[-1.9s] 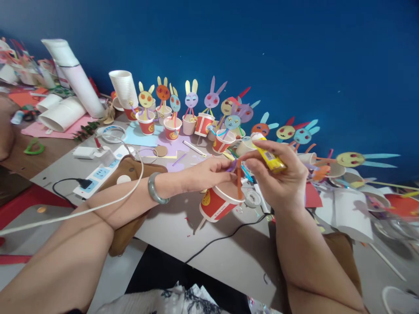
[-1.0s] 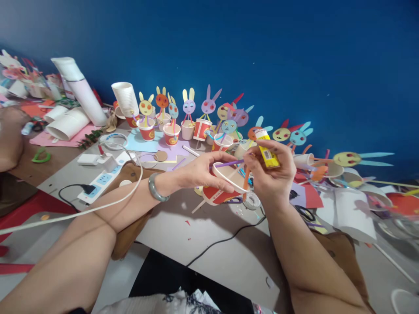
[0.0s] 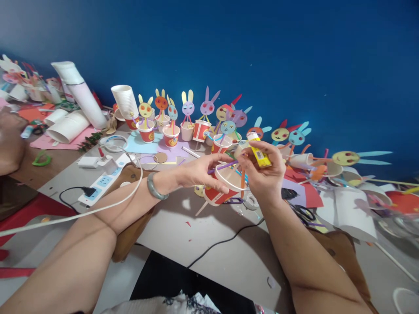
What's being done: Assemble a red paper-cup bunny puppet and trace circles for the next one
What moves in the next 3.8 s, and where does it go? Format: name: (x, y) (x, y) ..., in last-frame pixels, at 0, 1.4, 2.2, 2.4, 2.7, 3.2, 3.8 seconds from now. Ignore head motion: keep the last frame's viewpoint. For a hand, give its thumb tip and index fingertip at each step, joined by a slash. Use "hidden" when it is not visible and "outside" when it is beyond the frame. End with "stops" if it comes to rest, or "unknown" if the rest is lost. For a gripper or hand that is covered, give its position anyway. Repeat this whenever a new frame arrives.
red paper cup with stick and paper strips: (223, 185) (207, 192) stops
yellow glue tube: (260, 152) (257, 164) (237, 170) (250, 167) (235, 172) (250, 170) (254, 167)
left hand: (232, 191)/(237, 164) (226, 170)/(222, 172) (226, 170)/(224, 173) (227, 170)/(220, 174) (225, 170)/(225, 173) (225, 170)/(221, 174) (225, 169)/(220, 174)
right hand: (239, 156)/(249, 144) (242, 164)/(240, 156) (224, 168)/(226, 162) (233, 165)/(234, 160) (222, 171)/(224, 165) (235, 166)/(235, 162) (238, 163)/(238, 157)

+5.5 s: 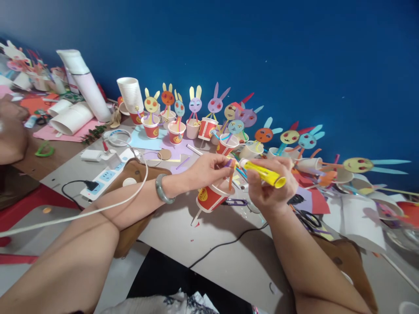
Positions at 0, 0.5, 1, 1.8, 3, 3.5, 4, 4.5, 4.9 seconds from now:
yellow glue tube: (264, 173) (252, 175) (245, 173) (266, 157) (262, 157) (288, 132) hidden hidden hidden
left hand: (234, 171)/(229, 175) (233, 172)/(231, 176) (232, 172)/(231, 175) (230, 167)/(226, 170) (233, 171)/(229, 175) (229, 161)/(226, 163) (229, 160)/(227, 163) (235, 165)/(228, 169) (240, 168)/(230, 172)
right hand: (245, 169)/(247, 163) (237, 170)/(240, 163) (233, 170)/(235, 165) (256, 158)/(260, 155) (254, 155)/(261, 154) (282, 139)/(285, 132) unknown

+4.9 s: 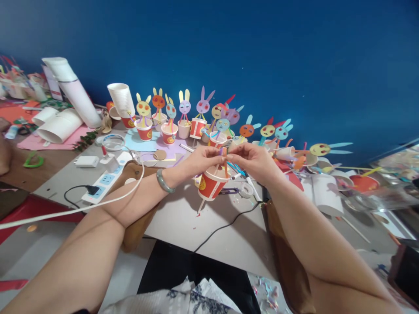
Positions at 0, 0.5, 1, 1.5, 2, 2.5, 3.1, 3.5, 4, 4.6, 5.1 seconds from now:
red paper cup with stick and paper strips: (212, 184) (210, 175) (214, 178) (216, 176) (212, 174) (209, 176) (207, 178) (208, 180) (206, 185) stops
left hand: (230, 159)/(222, 164) (225, 148)/(221, 152) (225, 153)/(222, 156) (225, 150)/(223, 154) (222, 148)/(220, 151) (222, 152)/(222, 153) (221, 155)/(220, 157) (222, 155)/(219, 158) (225, 161)/(222, 163) (225, 164)/(222, 165) (228, 164)/(223, 166)
right hand: (222, 155)/(228, 156) (212, 176)/(210, 165) (212, 176)/(213, 169) (214, 174)/(216, 166) (225, 166)/(225, 168) (223, 171)/(224, 170) (222, 173)/(224, 171) (222, 176)/(220, 173) (222, 173)/(219, 173) (215, 186)/(216, 176) (220, 181)/(216, 183)

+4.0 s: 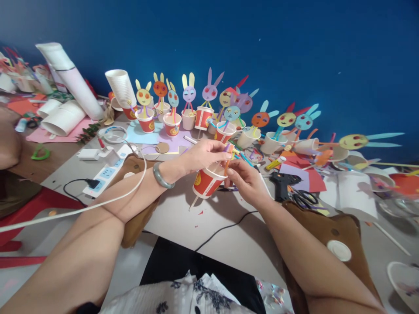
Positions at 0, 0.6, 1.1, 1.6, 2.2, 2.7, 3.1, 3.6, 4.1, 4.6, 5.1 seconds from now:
red paper cup with stick and paper strips: (209, 181) (208, 182) (210, 182) (213, 182) (214, 184) (212, 188) (210, 188) (210, 190) (205, 192) (206, 195) (205, 196)
left hand: (232, 155)/(228, 158) (232, 158)/(228, 159) (235, 159)/(229, 160) (236, 159)/(230, 160) (231, 148)/(231, 149) (231, 151)/(230, 153) (227, 151)/(227, 153) (230, 156)/(229, 159) (232, 161)/(232, 162) (232, 161)/(231, 160) (234, 163)/(230, 163)
right hand: (227, 169)/(225, 168) (219, 183)/(222, 172) (225, 178)/(221, 179) (224, 180)/(220, 177) (226, 180)/(223, 178) (225, 177)/(219, 182) (224, 175)/(220, 183) (226, 169)/(228, 173) (225, 170)/(228, 177) stops

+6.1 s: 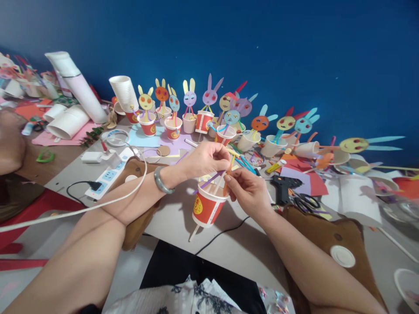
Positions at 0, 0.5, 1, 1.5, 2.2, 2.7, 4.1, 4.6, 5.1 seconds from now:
red paper cup with stick and paper strips: (209, 206) (213, 208) (214, 189) (215, 190) (224, 178) (223, 178) (218, 179) stops
left hand: (228, 166)/(227, 163) (224, 163)/(227, 152) (238, 168)/(230, 164) (235, 173)/(229, 169) (234, 155)/(230, 154) (234, 156)/(231, 154) (235, 152)/(232, 158) (232, 154)/(230, 160) (231, 153)/(229, 158)
right hand: (223, 174)/(228, 183) (220, 176)/(226, 182) (232, 165)/(236, 173) (232, 165)/(236, 170) (218, 183)/(223, 155) (216, 184)/(223, 155) (216, 182)/(221, 159) (219, 179)/(224, 161) (229, 171)/(232, 167)

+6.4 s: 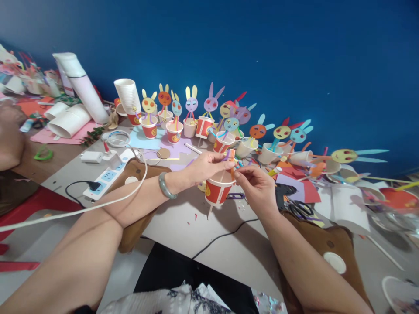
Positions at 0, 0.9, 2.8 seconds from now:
red paper cup with stick and paper strips: (218, 189) (214, 185) (211, 177)
left hand: (238, 164)/(233, 168) (235, 158)/(230, 163) (224, 153)/(224, 155)
right hand: (232, 172)/(234, 174) (244, 166)/(242, 171) unknown

